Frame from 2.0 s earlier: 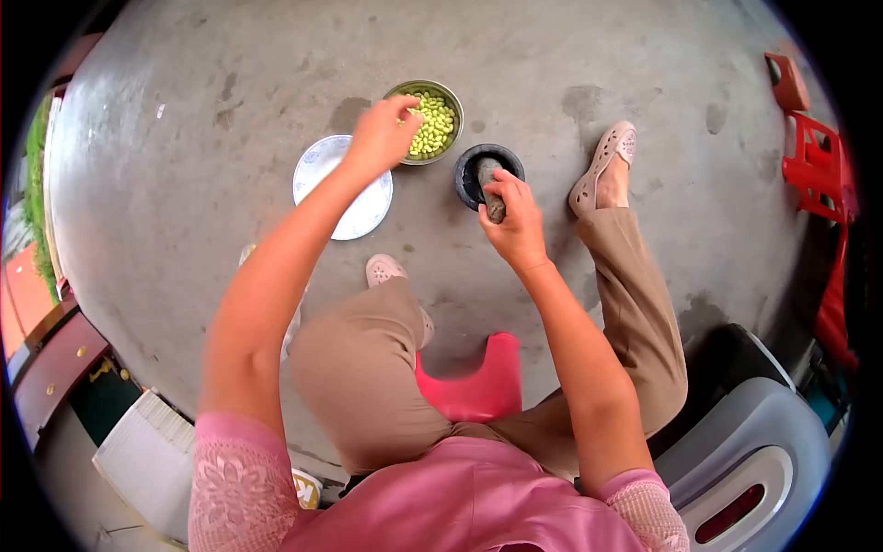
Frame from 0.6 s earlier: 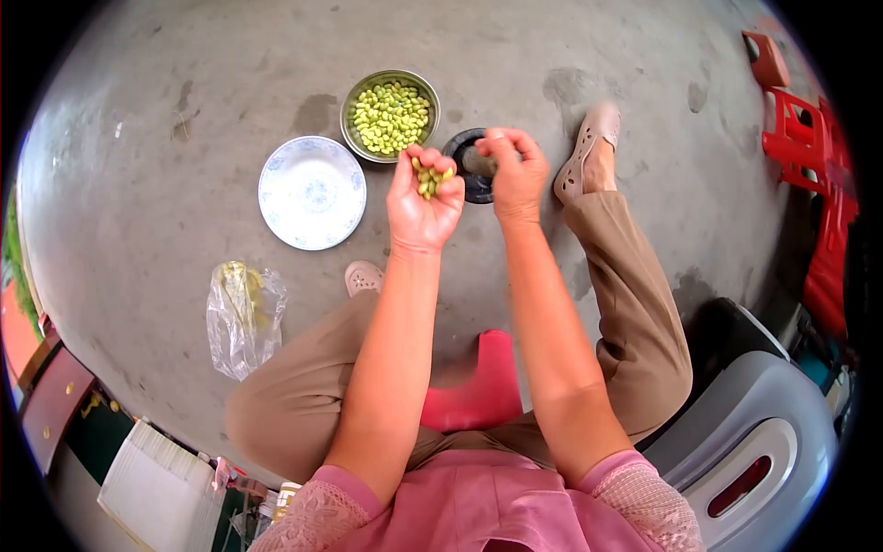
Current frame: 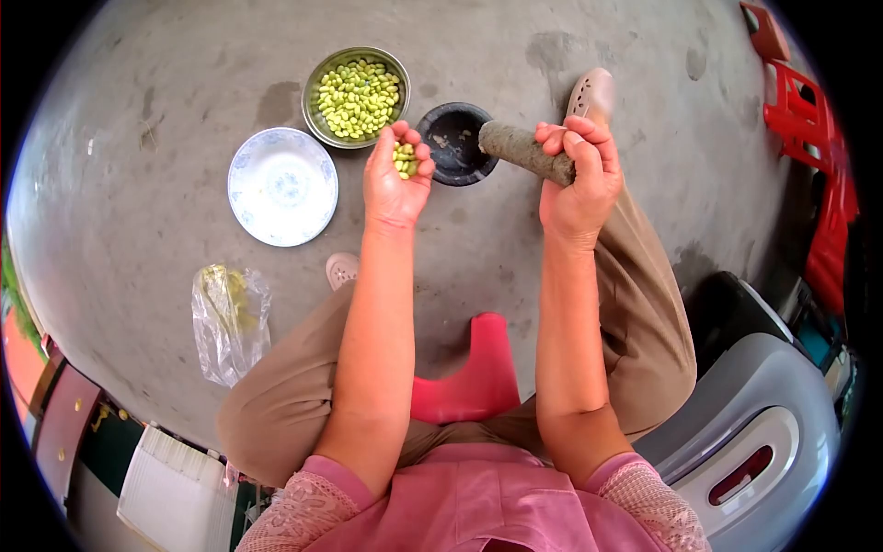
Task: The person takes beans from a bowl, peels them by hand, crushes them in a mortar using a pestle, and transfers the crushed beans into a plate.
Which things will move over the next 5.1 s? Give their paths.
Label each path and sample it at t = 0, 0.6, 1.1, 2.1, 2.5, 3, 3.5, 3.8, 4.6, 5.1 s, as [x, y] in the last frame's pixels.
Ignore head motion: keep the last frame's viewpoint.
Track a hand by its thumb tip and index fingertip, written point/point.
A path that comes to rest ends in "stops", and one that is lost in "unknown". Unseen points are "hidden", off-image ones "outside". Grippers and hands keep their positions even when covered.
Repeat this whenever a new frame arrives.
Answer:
grey stone pestle: [527, 152] [467, 148] [477, 147] [481, 146] [469, 153] [456, 151] [462, 145] [484, 148] [486, 152] [459, 146]
handful of green beans: [404, 159] [404, 163] [405, 163] [391, 166] [433, 158] [387, 155] hidden hidden [407, 147] [398, 151]
left hand: [382, 129]/[402, 126] [400, 129]/[417, 127] [404, 133]/[418, 126] [397, 132]/[403, 122] [432, 136]/[444, 136] [382, 126]/[396, 122] [412, 131]/[421, 129] [419, 128]/[432, 130] [421, 142]/[425, 121] [401, 130]/[408, 118]
right hand: [573, 138]/[568, 125] [483, 129]/[478, 121] [511, 125]/[502, 112] [510, 116]/[499, 106] [493, 124]/[485, 119] [470, 120]/[464, 118] [484, 118]/[474, 114] [512, 117]/[499, 114] [524, 113]/[507, 111] [479, 111]/[469, 114]

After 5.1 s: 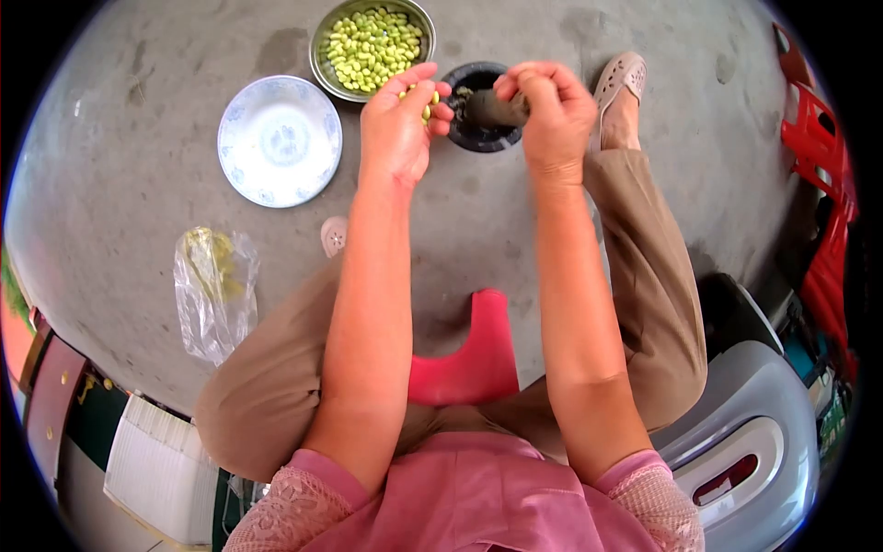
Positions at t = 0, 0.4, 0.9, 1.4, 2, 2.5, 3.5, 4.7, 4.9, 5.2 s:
grey stone pestle: [497, 108] [566, 109] [532, 111] [570, 113] [541, 108] [548, 105] [513, 114] [493, 99] stops
handful of green beans: [426, 105] [433, 117] [427, 107] hidden hidden [418, 103] [463, 110] stops
left hand: [428, 83]/[436, 72] [435, 85]/[446, 79] [427, 77]/[437, 70] [432, 83]/[433, 71] [406, 81]/[413, 69] [420, 79]/[420, 61] [376, 69]/[396, 65] [381, 44]/[387, 30] [363, 32]/[358, 18] [342, 21]/[350, 16]
right hand: [525, 73]/[513, 74] [641, 89]/[613, 73] [575, 79]/[562, 76] [636, 90]/[612, 77] [583, 70]/[568, 69] [602, 81]/[581, 71] [556, 74]/[545, 78] [522, 66]/[513, 68] stops

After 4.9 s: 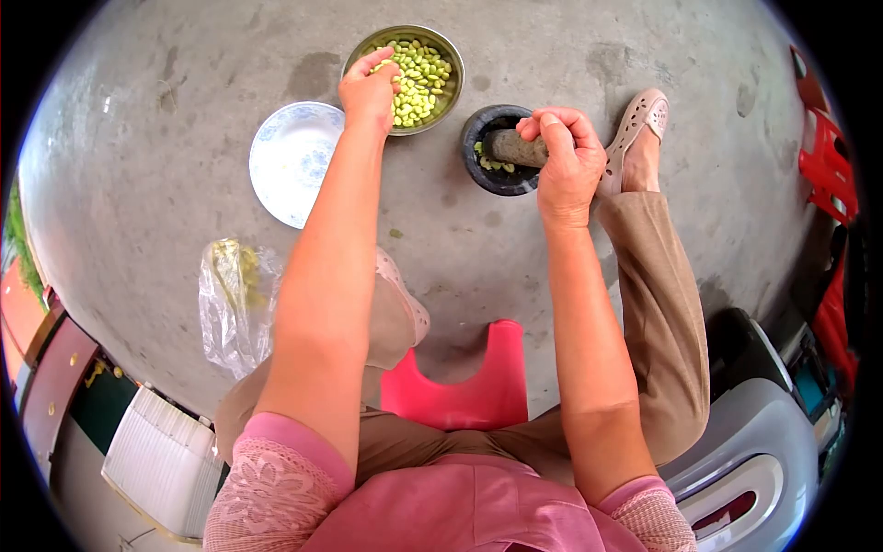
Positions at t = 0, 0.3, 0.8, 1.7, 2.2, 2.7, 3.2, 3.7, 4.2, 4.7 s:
grey stone pestle: [519, 149] [518, 148] [524, 163] [516, 168] [574, 171] [530, 161] [589, 170] [592, 180] [524, 164] [586, 169]
handful of green beans: [386, 73] [390, 74] [468, 187] [447, 162] [476, 165] [456, 160] [473, 158] [464, 168] [449, 161] hidden
left hand: [395, 64]/[389, 50] [375, 56]/[382, 51] [448, 147]/[460, 143] [439, 128]/[454, 117] [481, 136]/[492, 134] [452, 130]/[465, 121] [504, 151]/[501, 136] [477, 139]/[495, 136] [453, 123]/[469, 126] [500, 140]/[509, 142]
right hand: [546, 118]/[539, 118] [545, 117]/[538, 117] [546, 134]/[534, 129] [526, 144]/[516, 135] [609, 145]/[596, 132] [554, 135]/[545, 127] [632, 142]/[617, 130] [646, 152]/[627, 133] [542, 128]/[532, 126] [632, 137]/[616, 128]

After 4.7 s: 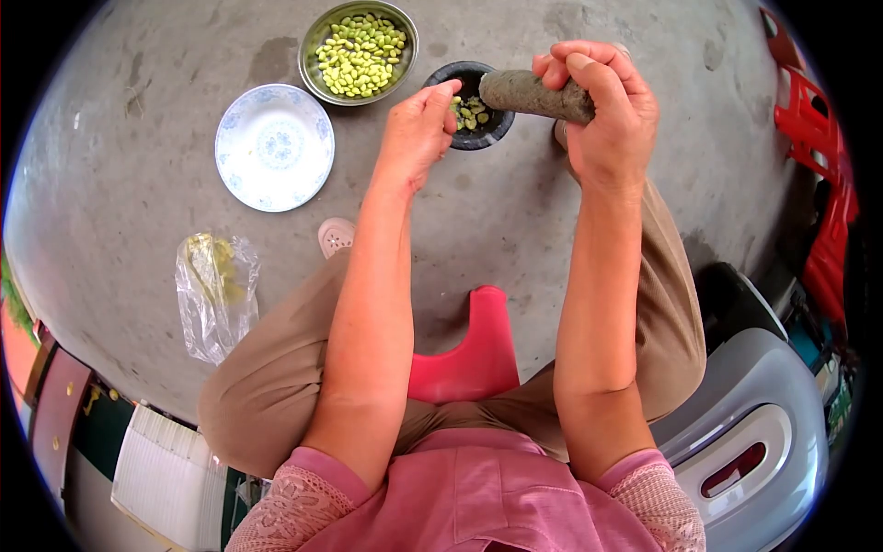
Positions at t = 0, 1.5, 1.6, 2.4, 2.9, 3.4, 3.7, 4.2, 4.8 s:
grey stone pestle: [537, 95] [537, 98] [542, 94] [548, 86] [522, 92] [539, 95] [544, 95] [472, 101] [551, 102]
handful of green beans: hidden [430, 120] [402, 111] [403, 110] [403, 109] [413, 111] [418, 112] [407, 111] [404, 112]
left hand: [454, 89]/[464, 93] [440, 86]/[453, 91] [407, 74]/[426, 72] [447, 88]/[454, 92] [401, 76]/[419, 72] [428, 79]/[442, 82] [416, 78]/[435, 81] [405, 75]/[413, 65] [427, 84]/[439, 79]
right hand: [579, 59]/[562, 52] [578, 65]/[561, 53] [594, 64]/[572, 48] [609, 58]/[587, 46] [573, 58]/[546, 46] [587, 57]/[568, 52] [597, 59]/[576, 51] [480, 55]/[470, 58] [619, 73]/[591, 59]

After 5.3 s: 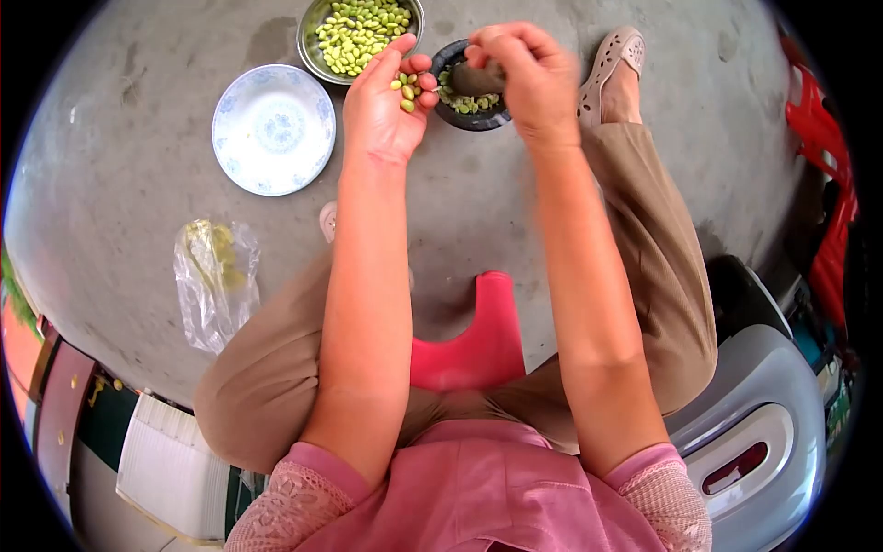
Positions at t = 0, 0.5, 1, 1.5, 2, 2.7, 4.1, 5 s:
grey stone pestle: [477, 79] [481, 88] [543, 74] [473, 84] [543, 71] [507, 96] [475, 83] [525, 72]
handful of green beans: [407, 90] [407, 80] [441, 110] [399, 79] [424, 70] [398, 73] hidden hidden
left hand: [398, 51]/[412, 42] [405, 56]/[404, 40] [441, 66]/[459, 67] [400, 58]/[398, 42] [439, 70]/[444, 53] [393, 58]/[395, 43] [378, 57]/[401, 59] [427, 76]/[426, 75]
right hand: [487, 36]/[477, 42] [494, 48]/[482, 54] [606, 39]/[581, 33] [488, 47]/[474, 50] [595, 35]/[570, 32] [533, 53]/[516, 57] [488, 42]/[478, 50] [567, 26]/[543, 38]

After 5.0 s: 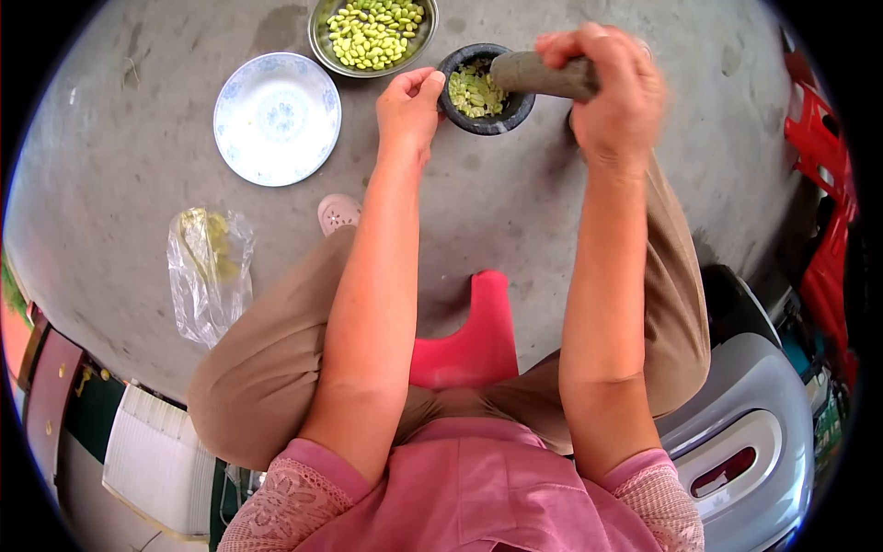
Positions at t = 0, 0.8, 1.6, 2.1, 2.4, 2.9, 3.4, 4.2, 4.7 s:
grey stone pestle: [544, 76] [503, 89] [511, 84] [493, 82] [495, 87] [494, 90] [569, 91] [532, 98] [574, 92]
handful of green beans: hidden hidden hidden [369, 14] [350, 16] [406, 81] [449, 88] [436, 85] hidden
left hand: [439, 73]/[437, 72] [442, 72]/[439, 73] [404, 11]/outside [375, 9]/[380, 4] [339, 8]/outside [375, 41]/[389, 32] [433, 50]/[448, 46] [432, 55]/[449, 45] [480, 75]/[482, 73]
right hand: [588, 35]/[564, 45] [526, 47]/[509, 65] [555, 53]/[539, 66] [509, 52]/[500, 68] [514, 50]/[504, 67] [508, 62]/[501, 52] [614, 74]/[596, 56] [564, 71]/[547, 61] [612, 65]/[592, 49]

